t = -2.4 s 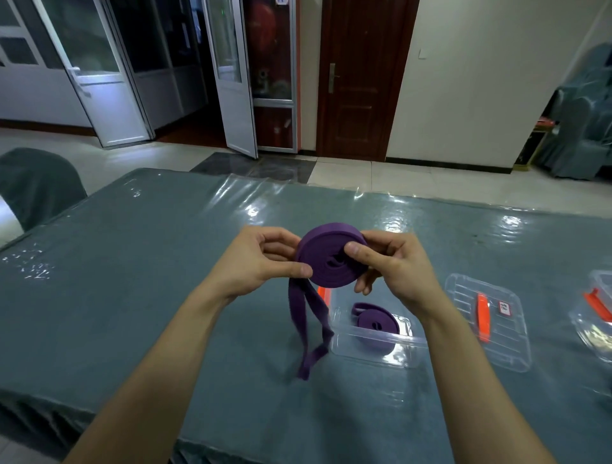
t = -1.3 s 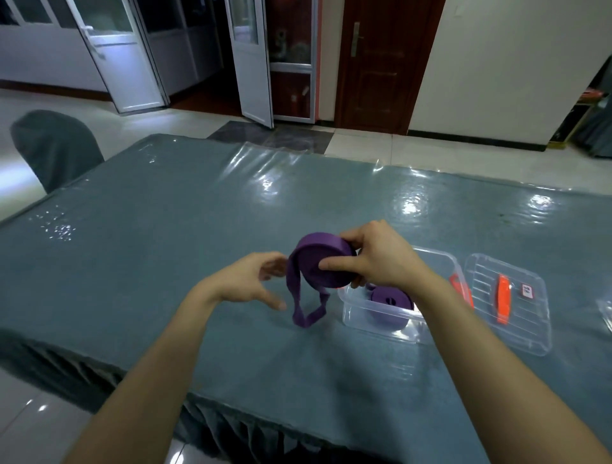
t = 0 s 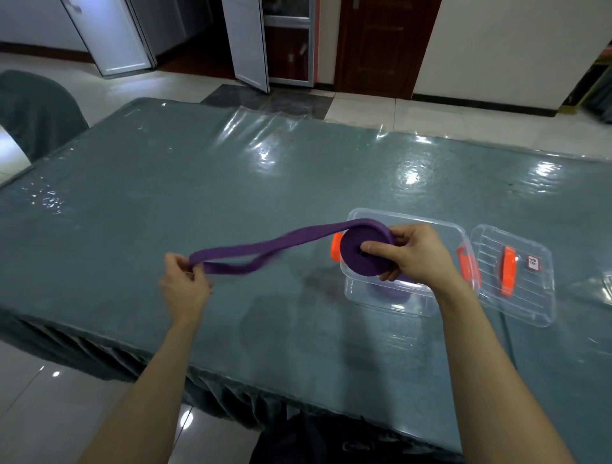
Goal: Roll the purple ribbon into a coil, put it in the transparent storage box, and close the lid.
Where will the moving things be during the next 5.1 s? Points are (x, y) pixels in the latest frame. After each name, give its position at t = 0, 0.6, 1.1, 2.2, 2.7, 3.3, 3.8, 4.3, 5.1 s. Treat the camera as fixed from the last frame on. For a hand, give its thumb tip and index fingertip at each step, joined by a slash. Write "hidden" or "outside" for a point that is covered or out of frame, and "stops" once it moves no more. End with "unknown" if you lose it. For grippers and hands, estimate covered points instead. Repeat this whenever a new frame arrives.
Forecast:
purple ribbon: (366, 247) (332, 239) (345, 211) (344, 202) (324, 236) (338, 214) (341, 233) (378, 203) (412, 232)
left hand: (199, 262)/(191, 267) (255, 281)/(246, 254) (323, 210)/(328, 186) (324, 211)/(322, 188) (312, 235)/(318, 222) (321, 223)/(317, 203) (332, 231)/(331, 206) (341, 192)/(336, 189) (394, 222)/(397, 206)
right hand: (364, 246)/(369, 243) (325, 240)/(338, 235) (338, 213)/(344, 203) (352, 210)/(348, 196) (322, 241)/(333, 231) (345, 223)/(346, 206) (338, 236)/(345, 230) (382, 201)/(376, 207) (401, 258)/(431, 211)

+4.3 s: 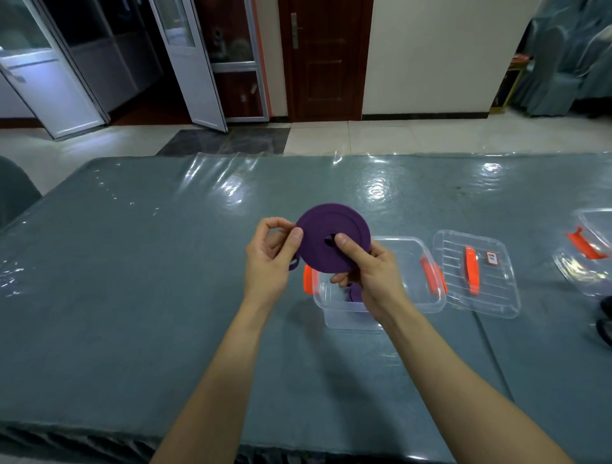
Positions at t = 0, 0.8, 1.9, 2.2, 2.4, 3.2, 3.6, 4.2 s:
purple ribbon: (332, 238) (372, 257) (364, 290) stops
clear lid with orange handle: (474, 272) (474, 272) (474, 272) (474, 272) (474, 272) (487, 266) (467, 234) (375, 254)
left hand: (297, 232)/(292, 230) (357, 247)/(357, 231) (356, 294)/(353, 276) (358, 294)/(355, 279) (358, 287)/(356, 271) (377, 304)/(375, 284) (401, 189)/(387, 199) (327, 252)/(324, 251)
right hand: (335, 236)/(333, 240) (369, 280)/(388, 231) (360, 309)/(384, 279) (362, 305)/(385, 279) (401, 264)/(397, 259) (475, 265)/(490, 272) (477, 244)/(482, 237) (437, 262)/(438, 262)

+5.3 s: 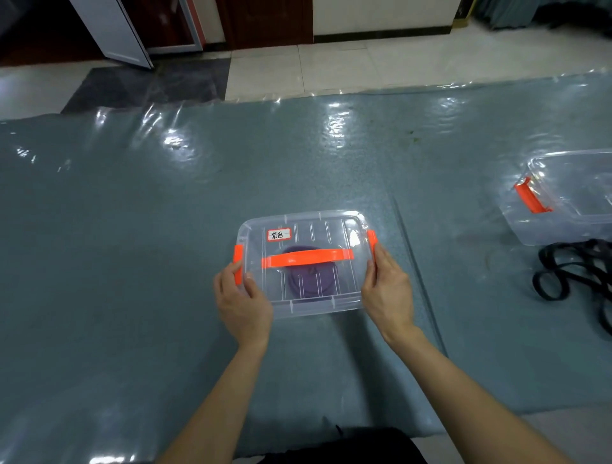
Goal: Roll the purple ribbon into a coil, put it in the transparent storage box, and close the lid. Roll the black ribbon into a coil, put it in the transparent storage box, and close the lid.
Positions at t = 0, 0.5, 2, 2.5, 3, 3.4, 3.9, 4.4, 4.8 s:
clear lid with orange handle: (306, 259) (308, 259) (328, 255) stops
black ribbon: (578, 273) (578, 273) (599, 289) (605, 286) outside outside outside outside outside
left hand: (247, 279)/(242, 267) (261, 285)/(243, 265) (547, 290)/(512, 281) (573, 259)/(563, 258) outside outside unknown
right hand: (374, 262)/(377, 235) (374, 260)/(380, 258) outside outside outside outside unknown

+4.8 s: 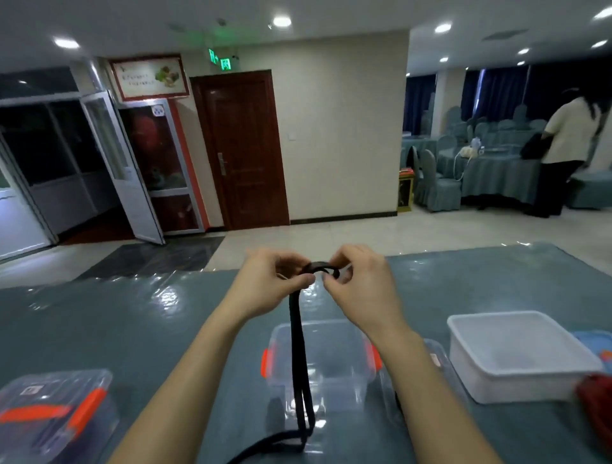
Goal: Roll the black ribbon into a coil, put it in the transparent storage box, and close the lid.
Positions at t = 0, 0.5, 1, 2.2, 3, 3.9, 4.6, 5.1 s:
black ribbon: (298, 306) (345, 326) (352, 310) (342, 336) (337, 350) (339, 344) (337, 340) (351, 312)
left hand: (311, 277)/(311, 267) (343, 328)/(350, 321) (336, 323)/(337, 316) (334, 344)/(336, 320) (337, 357)/(339, 320) (336, 347)/(338, 329) (335, 349)/(323, 345) (341, 332)/(338, 315)
right hand: (327, 272)/(332, 266) (347, 336)/(351, 336) (361, 314)/(361, 309) (350, 338)/(351, 332) (340, 357)/(343, 355) (340, 353)/(345, 345) (336, 353)/(342, 330) (356, 310)/(360, 315)

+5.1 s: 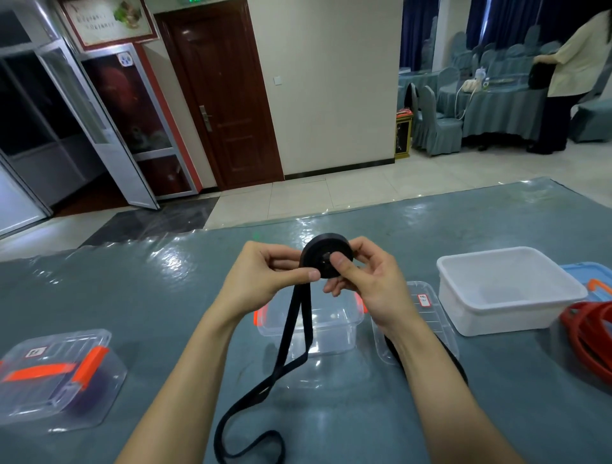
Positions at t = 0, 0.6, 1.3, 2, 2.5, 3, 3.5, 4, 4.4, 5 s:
black ribbon: (326, 256) (306, 295) (308, 274) (316, 254) (304, 298) (309, 279) (312, 242) (295, 281) (293, 237) (283, 288)
left hand: (315, 277)/(313, 261) (299, 299)/(297, 289) (302, 280)/(301, 270) (303, 269)/(300, 250) (298, 298)/(296, 292) (297, 286)/(299, 271) (295, 249)/(290, 235) (287, 277)/(287, 268) (276, 247)/(279, 229) (282, 287)/(278, 275)
right hand: (331, 253)/(337, 259) (306, 299)/(315, 292) (312, 286)/(318, 262) (326, 256)/(328, 251) (303, 303)/(309, 292) (312, 283)/(317, 274) (316, 250)/(317, 245) (294, 283)/(304, 273) (302, 240)/(304, 231) (282, 291)/(286, 271)

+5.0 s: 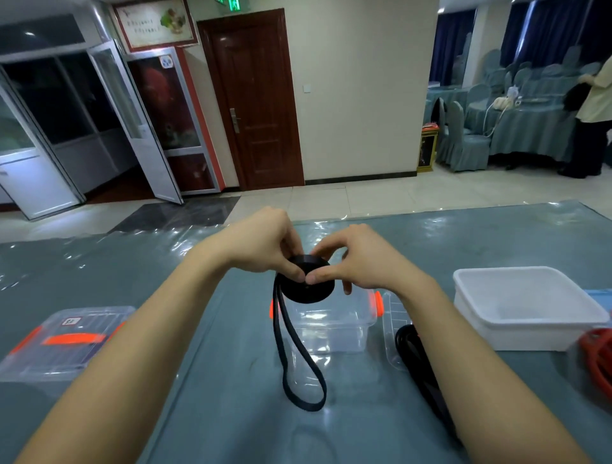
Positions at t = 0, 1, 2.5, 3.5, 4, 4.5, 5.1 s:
black ribbon: (306, 278) (303, 291) (315, 282) (316, 268) (306, 283) (318, 252) (301, 260)
left hand: (306, 277)/(303, 267) (296, 290)/(292, 279) (311, 274)/(306, 272) (299, 268)/(298, 260) (302, 276)/(297, 270) (291, 229)/(291, 224) (283, 260)/(277, 232)
right hand: (306, 280)/(310, 263) (303, 291)/(308, 281) (325, 290)/(328, 279) (329, 279)/(329, 273) (313, 281)/(316, 275) (332, 254)/(330, 258) (313, 266)/(309, 268)

